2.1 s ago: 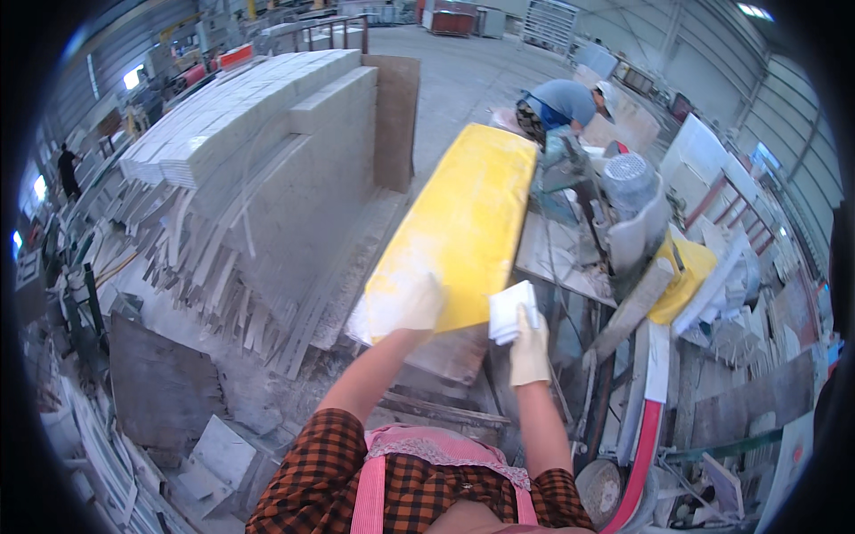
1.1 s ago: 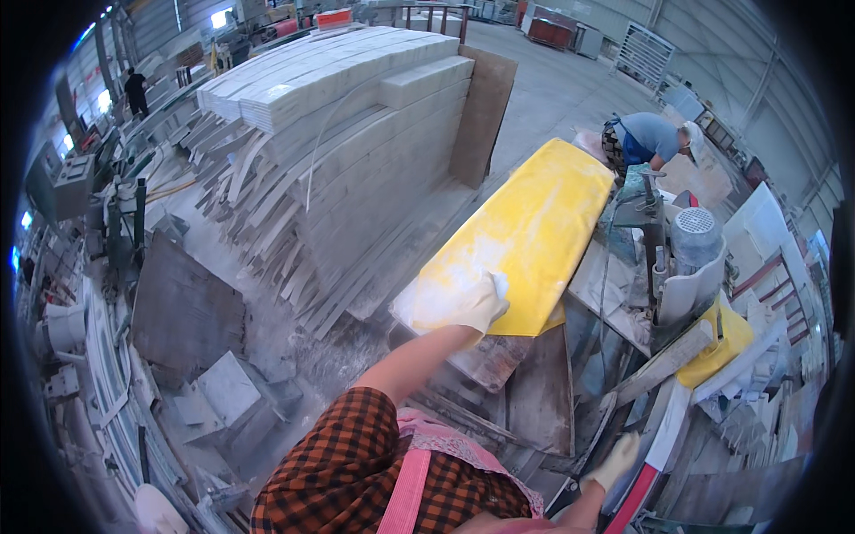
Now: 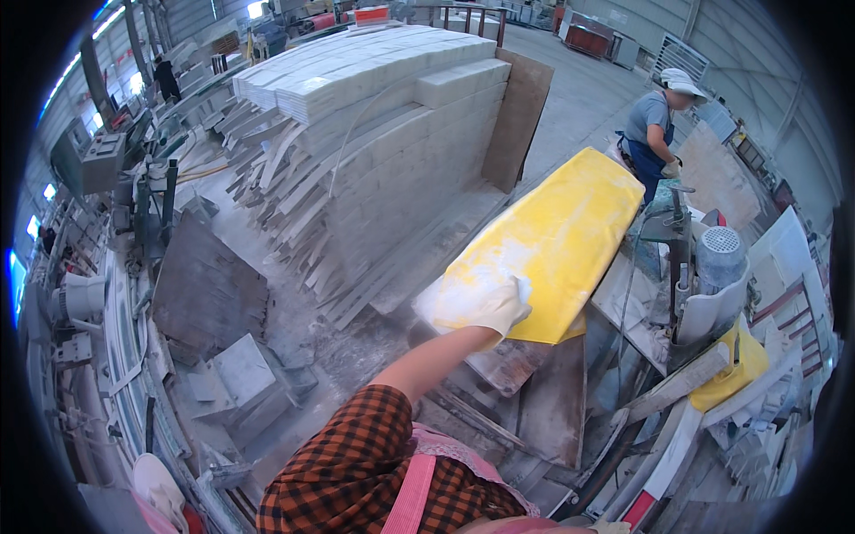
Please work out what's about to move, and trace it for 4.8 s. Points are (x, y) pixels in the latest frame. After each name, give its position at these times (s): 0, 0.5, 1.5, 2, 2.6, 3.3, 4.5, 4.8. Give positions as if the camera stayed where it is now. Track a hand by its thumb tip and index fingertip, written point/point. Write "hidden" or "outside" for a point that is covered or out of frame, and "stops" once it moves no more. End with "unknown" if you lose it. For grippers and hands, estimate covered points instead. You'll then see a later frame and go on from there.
right hand: (611, 506)/(637, 520) (606, 512)/(629, 527) (605, 516)/(628, 532) (595, 521)/outside (590, 526)/outside (587, 531)/outside stops

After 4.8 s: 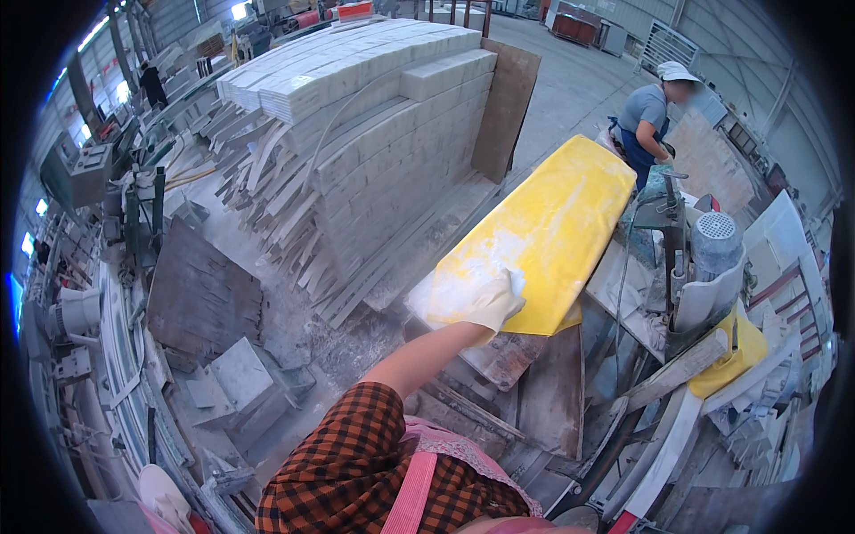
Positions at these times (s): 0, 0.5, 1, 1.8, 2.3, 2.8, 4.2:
stack of white marble tiles: (514, 282) (514, 282) (511, 284) (484, 278) (474, 267) (471, 272) (497, 279)
small bunch of white tiles: hidden hidden hidden (643, 490) (644, 486) (654, 475) (518, 294)
left hand: (513, 303)/(504, 278) (515, 302)/(505, 279) (516, 306)/(507, 275) (498, 284)/(489, 262) (487, 272)/(480, 249) (483, 271)/(477, 245) (519, 287)/(492, 258)
right hand: (595, 523)/outside (593, 526)/outside outside outside (609, 509)/(639, 499) (631, 488)/(649, 474) (536, 318)/(506, 300)

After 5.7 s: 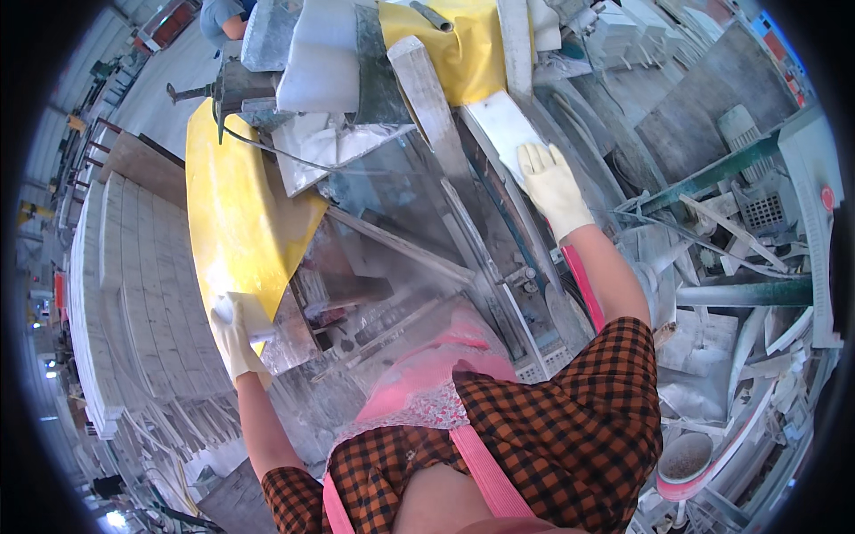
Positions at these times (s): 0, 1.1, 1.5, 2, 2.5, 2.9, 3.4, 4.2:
stack of white marble tiles: (244, 315) (252, 300) (248, 292) (247, 299) (251, 317) (249, 317) (247, 307) (249, 306)
small bunch of white tiles: (521, 150) (282, 275) (216, 336) hidden hidden hidden hidden hidden
small bunch of white tiles: hidden hidden hidden (498, 136) (508, 127) (511, 133) (534, 173) (535, 181)
left hand: (235, 302)/(214, 307) (253, 285)/(234, 290) (256, 283)/(236, 284) (255, 291)/(218, 294) (245, 311)/(211, 311) (245, 312)/(211, 310) (239, 298)/(212, 297) (238, 297)/(214, 297)
right hand: (528, 178)/(524, 149) (330, 219)/(340, 209) (242, 306)/(254, 289) (319, 267)/(321, 243) (474, 127)/(488, 105) (475, 142)/(489, 109) (515, 197)/(525, 162) (555, 204)/(557, 174)

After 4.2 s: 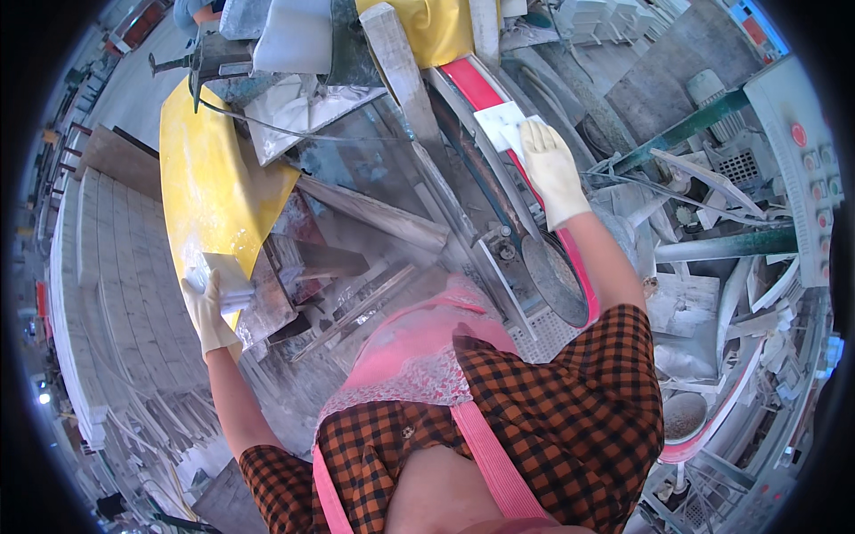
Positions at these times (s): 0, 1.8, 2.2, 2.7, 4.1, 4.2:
left hand: (213, 269)/(189, 275) (216, 255)/(194, 268) (243, 269)/(201, 265) (242, 299)/(192, 270) (214, 327)/(218, 322) (217, 320)/(221, 311)
right hand: (526, 156)/(526, 126) (231, 283)/(232, 241) (250, 317)/(248, 267) (215, 263)/(212, 244) (229, 244)/(212, 262) (234, 245)/(215, 255)

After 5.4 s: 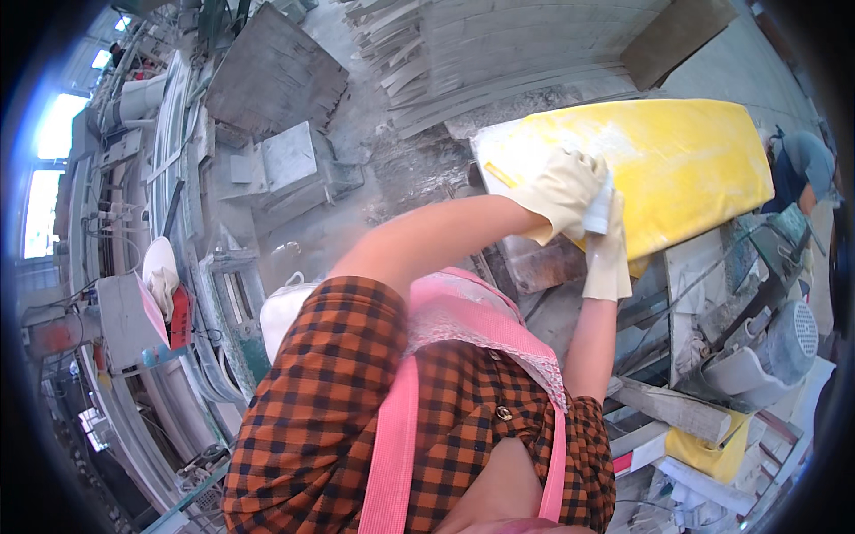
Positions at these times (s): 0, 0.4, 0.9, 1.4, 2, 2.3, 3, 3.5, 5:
stack of white marble tiles: (596, 203) (596, 217) (580, 225) (578, 57) outside outside outside stops
left hand: (572, 224)/(588, 166) (584, 242)/(607, 184) (544, 237)/(600, 188) (548, 31)/(598, 28) outside outside outside outside outside
right hand: (620, 196)/(600, 174) (620, 230)/(625, 220) (589, 253)/(588, 248) (542, 64)/(590, 75) outside outside outside outside outside

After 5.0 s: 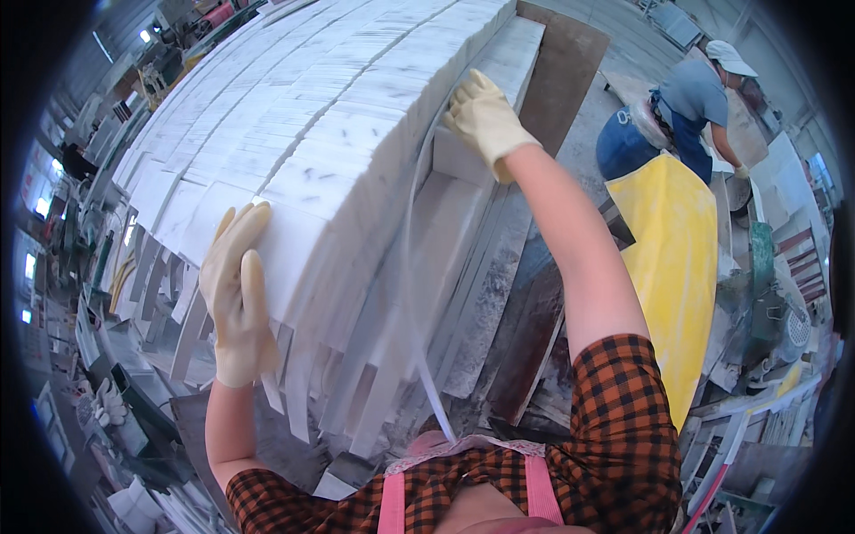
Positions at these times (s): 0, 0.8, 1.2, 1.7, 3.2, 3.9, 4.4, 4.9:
left hand: (250, 254)/(261, 218) (633, 438)/(645, 417) (644, 431)/(653, 408) (637, 430)/(647, 405) (630, 413)/(625, 397) stops
right hand: (460, 121)/(456, 112) (662, 521)/(663, 510) outside outside (703, 472)/(716, 466) stops

